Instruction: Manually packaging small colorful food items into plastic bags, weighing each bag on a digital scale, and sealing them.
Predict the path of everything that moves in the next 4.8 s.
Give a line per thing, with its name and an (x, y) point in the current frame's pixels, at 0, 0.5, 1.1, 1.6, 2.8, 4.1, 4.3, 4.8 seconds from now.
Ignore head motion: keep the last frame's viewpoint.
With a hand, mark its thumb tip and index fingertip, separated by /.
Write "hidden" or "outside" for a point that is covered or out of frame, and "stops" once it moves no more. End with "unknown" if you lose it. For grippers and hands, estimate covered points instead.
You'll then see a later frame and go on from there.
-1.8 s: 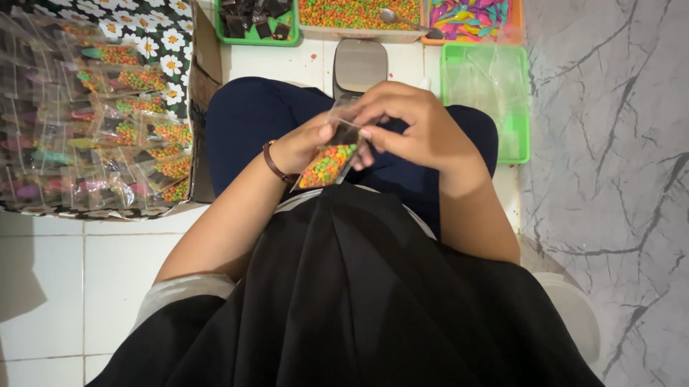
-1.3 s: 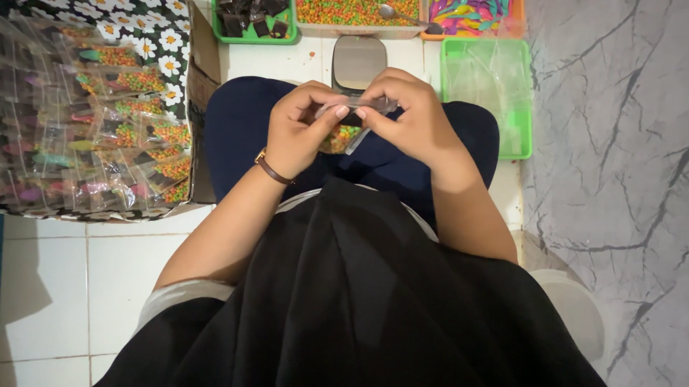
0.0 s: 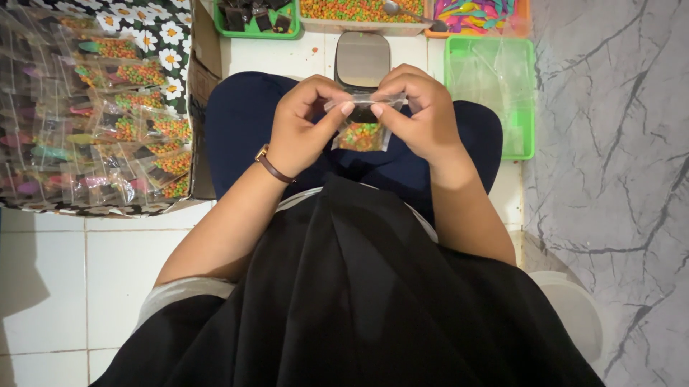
clear bag of colorful snacks with a dark packet: (363, 123) (374, 123) (258, 83) (127, 118) hidden hidden hidden hidden
left hand: (350, 109)/(345, 104) (362, 123)/(360, 107) (245, 77)/(227, 54) (118, 130)/(90, 103) (159, 135)/(144, 121) (270, 91)/(256, 84) (267, 92)/(254, 86) (258, 105)/(242, 97)
right hand: (375, 111)/(377, 103) (375, 103)/(374, 90) (353, 106)/(359, 41) (442, 68)/(441, 57) (509, 108)/(510, 111) (450, 126)/(447, 104) (447, 126)/(446, 101) (475, 95)/(479, 76)

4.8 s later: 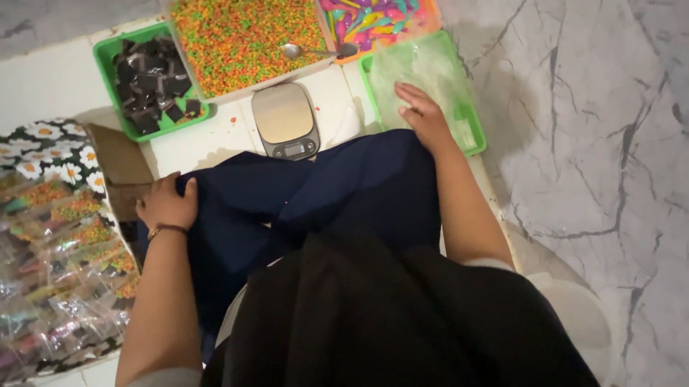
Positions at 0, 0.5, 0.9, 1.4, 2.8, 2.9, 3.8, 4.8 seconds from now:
small clear plastic bag: (401, 77) (285, 151) (247, 184) (268, 219) (262, 135) (253, 130) (240, 115) (246, 129)
left hand: (194, 182)/(179, 176) (304, 208)/(230, 144) (279, 189)/(226, 153) (302, 231)/(269, 194) (286, 141)/(257, 96) (275, 128)/(249, 90) (229, 91)/(238, 90) (239, 110)/(239, 98)
right hand: (399, 110)/(397, 90) (319, 203)/(307, 173) (295, 222)/(277, 199) (282, 224)/(277, 217) (337, 79)/(331, 74) (356, 51)/(351, 45) outside (356, 45)/(350, 39)

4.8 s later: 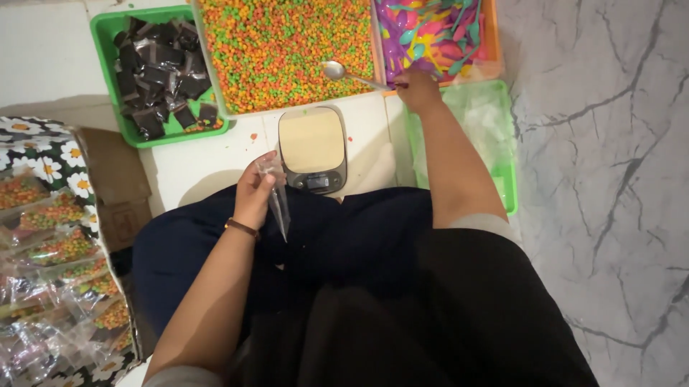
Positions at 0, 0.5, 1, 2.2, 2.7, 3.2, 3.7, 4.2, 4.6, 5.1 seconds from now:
small clear plastic bag: (277, 196) (278, 198) (279, 149) (257, 100) (269, 97) (275, 88) (276, 76) (270, 92) (275, 96) (277, 90)
small purple plastic spoon: hidden hidden (322, 116) (259, 100) (268, 99) (268, 98) (268, 96) (269, 95) (271, 99) hidden
metal spoon: (352, 76) (352, 76) (352, 76) (354, 84) (335, 100) (328, 67) (329, 59) (367, 89) (326, 104) (332, 70)
left hand: (273, 177)/(272, 156) (276, 180)/(272, 157) (300, 161)/(268, 126) (281, 115)/(234, 78) (296, 112)/(251, 75) (298, 98)/(259, 69) (298, 93)/(261, 62) (294, 102)/(256, 71) (296, 106)/(259, 74) (299, 101)/(261, 70)
right hand: (401, 89)/(395, 80) (422, 63)/(420, 53) (345, 103)/(348, 90) (378, 100)/(375, 92) (360, 106)/(354, 100) (364, 83)/(358, 76) (358, 83)/(353, 73) (391, 96)/(385, 91) (347, 110)/(343, 105) (363, 89)/(357, 80)

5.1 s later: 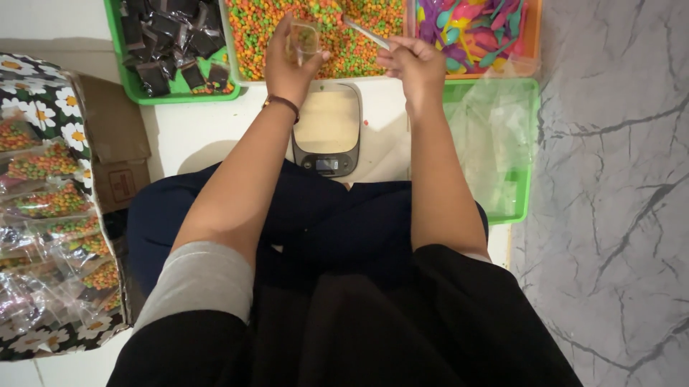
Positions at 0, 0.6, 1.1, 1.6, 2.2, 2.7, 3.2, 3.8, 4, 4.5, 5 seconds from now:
small clear plastic bag: (304, 41) (295, 35) (295, 39) (300, 30) (291, 22) (291, 36) (298, 33) (300, 26) (298, 32) stops
metal spoon: (361, 30) (375, 20) (339, 58) (356, 24) (372, 19) (343, 67) (354, 25) (369, 15) (368, 39) (349, 57) (353, 26)
left hand: (325, 57)/(290, 15) (309, 38)/(289, 14) (317, 52)/(279, 12) (324, 45)/(283, 8) (313, 31)/(281, 4) (316, 49)/(277, 12) (323, 49)/(281, 8) (316, 37)/(287, 4) (318, 46)/(285, 7) (318, 53)/(283, 12) (323, 49)/(285, 9)
right hand: (397, 50)/(391, 39) (400, 49)/(398, 35) (360, 70)/(357, 61) (386, 46)/(380, 32) (400, 48)/(399, 33) (363, 77)/(359, 67) (383, 46)/(380, 34) (393, 45)/(393, 28) (393, 59)/(391, 47) (372, 69)/(366, 60) (384, 51)/(378, 34)

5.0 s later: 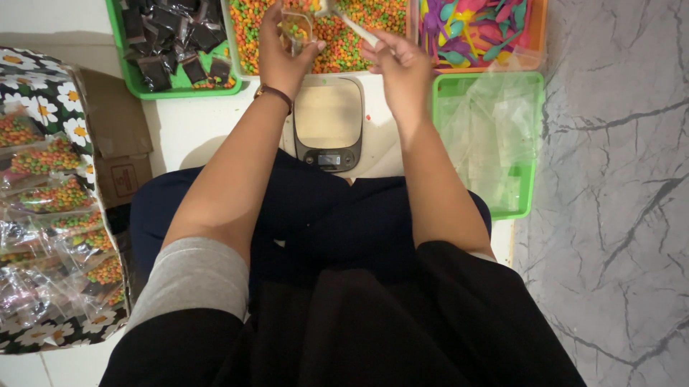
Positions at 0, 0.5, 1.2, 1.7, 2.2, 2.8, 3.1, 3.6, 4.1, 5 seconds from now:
small clear plastic bag: (295, 29) (292, 29) (294, 31) (296, 29) (291, 21) (313, 92) (327, 134) (334, 127) (331, 120) (331, 120)
small purple plastic spoon: hidden hidden hidden hidden hidden (302, 100) (317, 135) (338, 123) (340, 118) (340, 118)
metal spoon: (349, 23) (362, 30) (347, 30) (347, 20) (363, 51) (358, 45) stops
left hand: (319, 46)/(278, 5) (314, 43)/(278, 3) (315, 48)/(276, 6) (317, 46)/(277, 6) (314, 34)/outside (330, 102)/(316, 58) (349, 153)/(324, 82) (283, 159)/(249, 117) (229, 142)/(222, 125) (227, 141)/(223, 125)
right hand: (381, 49)/(374, 31) (392, 57)/(390, 40) (384, 51)/(378, 39) (384, 46)/(379, 32) (389, 65)/(385, 58) (331, 109)/(335, 93) (343, 138)/(344, 137) (366, 126)/(367, 120) (365, 114)/(365, 112) (370, 116)/(370, 114)

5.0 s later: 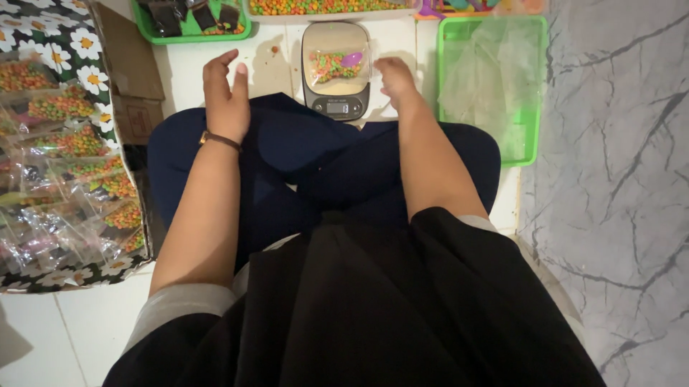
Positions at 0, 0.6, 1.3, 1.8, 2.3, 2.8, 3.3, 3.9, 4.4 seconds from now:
small clear plastic bag: (338, 65) (343, 52) outside outside outside outside (343, 39) (340, 59) (340, 59)
small purple plastic spoon: (348, 61) hidden hidden hidden hidden hidden (337, 43) (352, 56) (352, 56)
left hand: (241, 69)/(236, 53) (350, 83)/(329, 2) outside outside outside outside (359, 54)/outside (267, 68)/(250, 42) (246, 58)/(247, 47)
right hand: (377, 62)/(377, 62) (356, 39)/(355, 40) (378, 9)/(373, 2) (378, 10)/(374, 3) (379, 13)/(374, 5) (379, 12)/(374, 4) (353, 33)/(354, 28) (384, 40)/(381, 44) (403, 36)/(402, 36)

